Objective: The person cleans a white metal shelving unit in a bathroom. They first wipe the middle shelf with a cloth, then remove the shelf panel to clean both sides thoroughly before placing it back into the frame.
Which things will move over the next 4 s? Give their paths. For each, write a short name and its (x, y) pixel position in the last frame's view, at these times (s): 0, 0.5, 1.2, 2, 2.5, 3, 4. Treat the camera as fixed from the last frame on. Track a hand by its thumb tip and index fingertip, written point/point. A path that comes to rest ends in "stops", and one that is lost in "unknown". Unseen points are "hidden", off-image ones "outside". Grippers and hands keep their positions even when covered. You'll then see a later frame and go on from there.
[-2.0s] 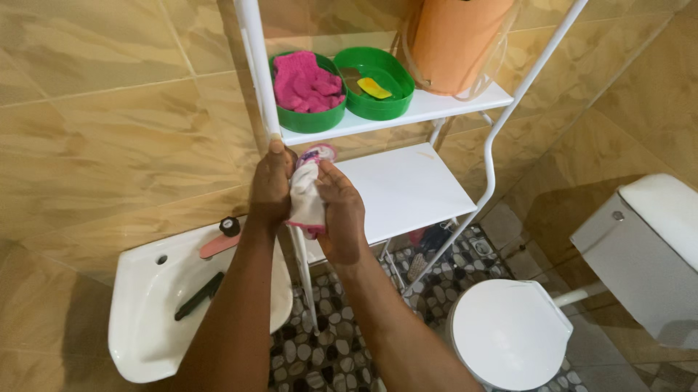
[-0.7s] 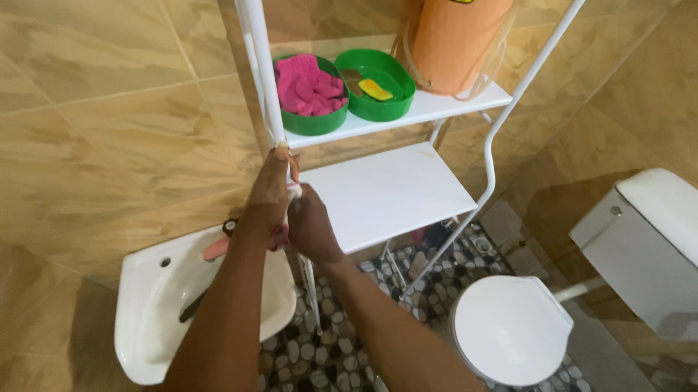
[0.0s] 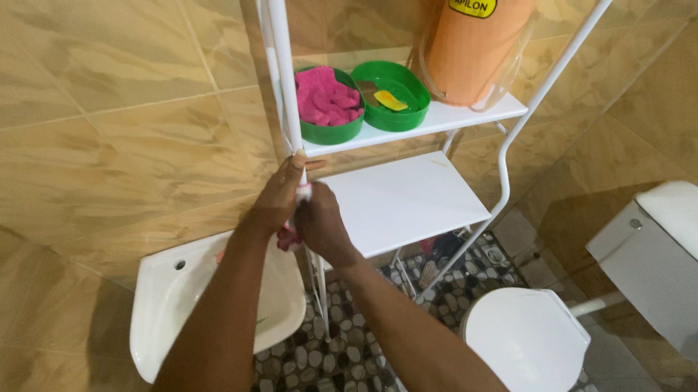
white cloth with pink trim: (297, 216) (294, 236) (304, 271) (304, 200) (308, 275) (332, 282) (500, 141)
left hand: (295, 155)/(319, 159) (309, 178)/(313, 153) (299, 161)/(311, 169) (300, 162)/(318, 162) (302, 165)/(322, 174) (293, 159)/(312, 163) (464, 233)/(447, 195)
right hand: (305, 206)/(296, 198) (306, 226)/(308, 210) (316, 273)/(324, 255) (303, 198)/(299, 181) (313, 283)/(323, 260) (340, 285)/(337, 272) (520, 132)/(524, 122)

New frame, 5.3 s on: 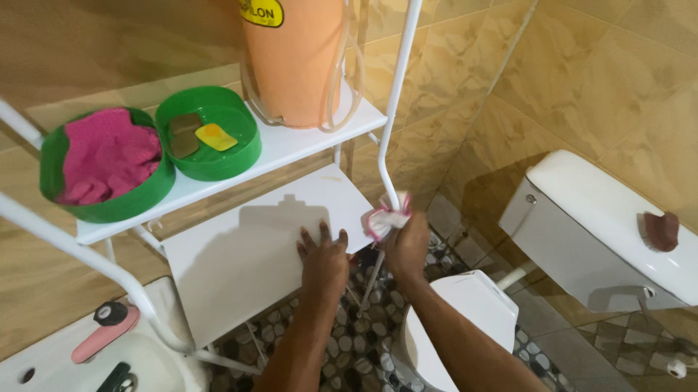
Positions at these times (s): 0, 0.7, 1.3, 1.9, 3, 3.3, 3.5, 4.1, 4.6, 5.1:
white cloth with pink trim: (386, 218) (372, 215) (365, 267) (236, 255) (222, 281) (224, 287) (225, 288) (226, 288) (227, 286) (225, 282)
left hand: (351, 255)/(342, 230) (351, 256)/(342, 232) (339, 258)/(341, 237) (141, 325)/(122, 314) (167, 238)/(154, 229) (164, 233)/(153, 226) (164, 231)/(153, 223) (161, 220)/(152, 214) (159, 225)/(153, 218) (161, 226)/(157, 218)
right hand: (393, 223)/(401, 217) (389, 214)/(396, 200) (378, 260)/(383, 249) (251, 253)/(247, 225) (251, 280)/(235, 264) (255, 288)/(235, 269) (256, 288)/(234, 272) (255, 289)/(235, 268) (256, 286)/(235, 266) (254, 281)/(235, 265)

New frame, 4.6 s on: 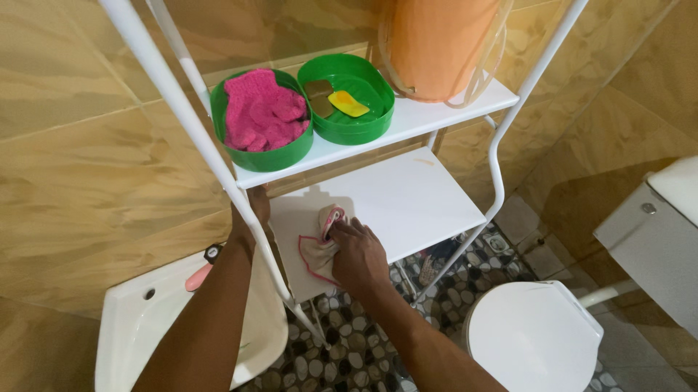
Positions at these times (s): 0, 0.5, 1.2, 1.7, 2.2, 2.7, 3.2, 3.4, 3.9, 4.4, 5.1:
white cloth with pink trim: (321, 246) (320, 243) (320, 247) (320, 245) (321, 249) (392, 206) (420, 143) (414, 146) (426, 148) (421, 165) (421, 164)
left hand: (262, 182)/(256, 175) (263, 183)/(258, 176) (263, 179)/(260, 173) (262, 180)/(261, 173) (218, 239)/(209, 232) (386, 231)/(368, 217) (431, 258)/(388, 203) stops
right hand: (347, 251)/(329, 229) (346, 246)/(329, 228) (347, 251)/(330, 232) (343, 254)/(329, 231) (348, 252)/(332, 235) (410, 205)/(408, 198) (442, 126)/(455, 117) (434, 112)/(434, 110) (432, 138)/(437, 135) (431, 142)/(442, 128) (440, 134)/(435, 127)

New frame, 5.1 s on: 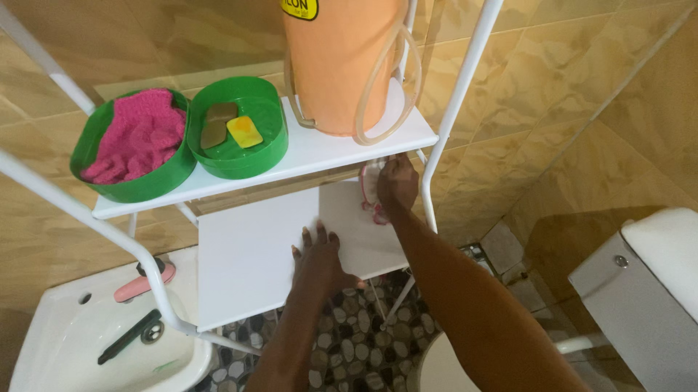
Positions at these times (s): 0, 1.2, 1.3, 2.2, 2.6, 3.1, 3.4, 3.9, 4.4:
right hand: (392, 160)/(392, 152) (381, 161)/(390, 174) (379, 163)/(394, 168) (383, 147)/(393, 143) (391, 151)/(395, 148) (386, 151)/(396, 150) (385, 150)/(396, 149) (384, 148)/(397, 144) (388, 152)/(392, 143)

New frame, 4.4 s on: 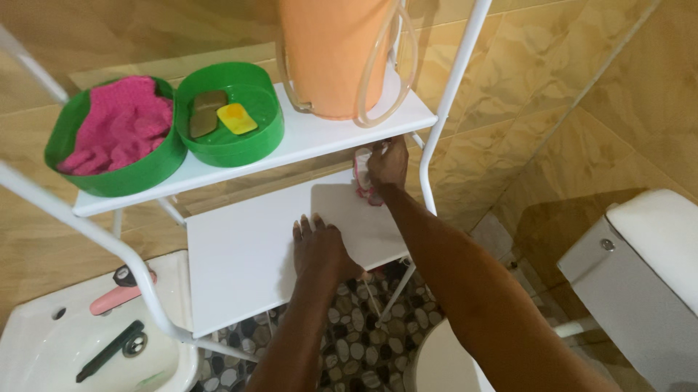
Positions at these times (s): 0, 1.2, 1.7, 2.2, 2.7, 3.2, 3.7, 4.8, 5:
white cloth with pink trim: (364, 175) (363, 178) (368, 175) (367, 176) (367, 177) (368, 182) (360, 163) (350, 187) (347, 184)
left hand: (364, 280)/(326, 227) (363, 283)/(328, 229) (364, 280)/(329, 231) (364, 278)/(328, 233) (362, 281)/(326, 231) (364, 276)/(327, 224) (366, 279)/(326, 225) (367, 274)/(332, 227) (300, 273)/(279, 253)
right hand: (380, 143)/(384, 134) (380, 145)/(384, 132) (383, 143)/(385, 133) (380, 147)/(386, 141) (375, 137)/(384, 142) (383, 144)/(396, 142) (382, 133)/(397, 124) (362, 206)/(359, 176) (352, 204)/(354, 175)

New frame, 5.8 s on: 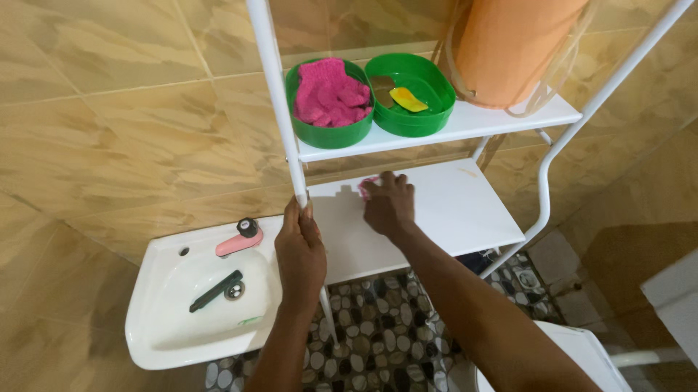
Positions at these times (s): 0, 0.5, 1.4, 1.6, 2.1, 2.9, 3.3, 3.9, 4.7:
white cloth with pink trim: (369, 187) (365, 188) (322, 208) (307, 177) (285, 185) (376, 213) (407, 225) (379, 299) (372, 276)
left hand: (307, 211)/(308, 196) (308, 208)/(305, 191) (302, 208)/(300, 193) (301, 204)/(304, 197) (301, 208)/(304, 201) (305, 210)/(302, 201) (304, 212)/(303, 206) (306, 212)/(301, 203) (309, 215)/(302, 210)
right hand: (371, 197)/(365, 187) (365, 202)/(361, 186) (328, 206)/(320, 204) (311, 163)/(320, 157) (299, 185)/(306, 176) (384, 205)/(378, 200) (406, 213)/(405, 219) (404, 255)/(395, 264) (400, 231)/(394, 235)

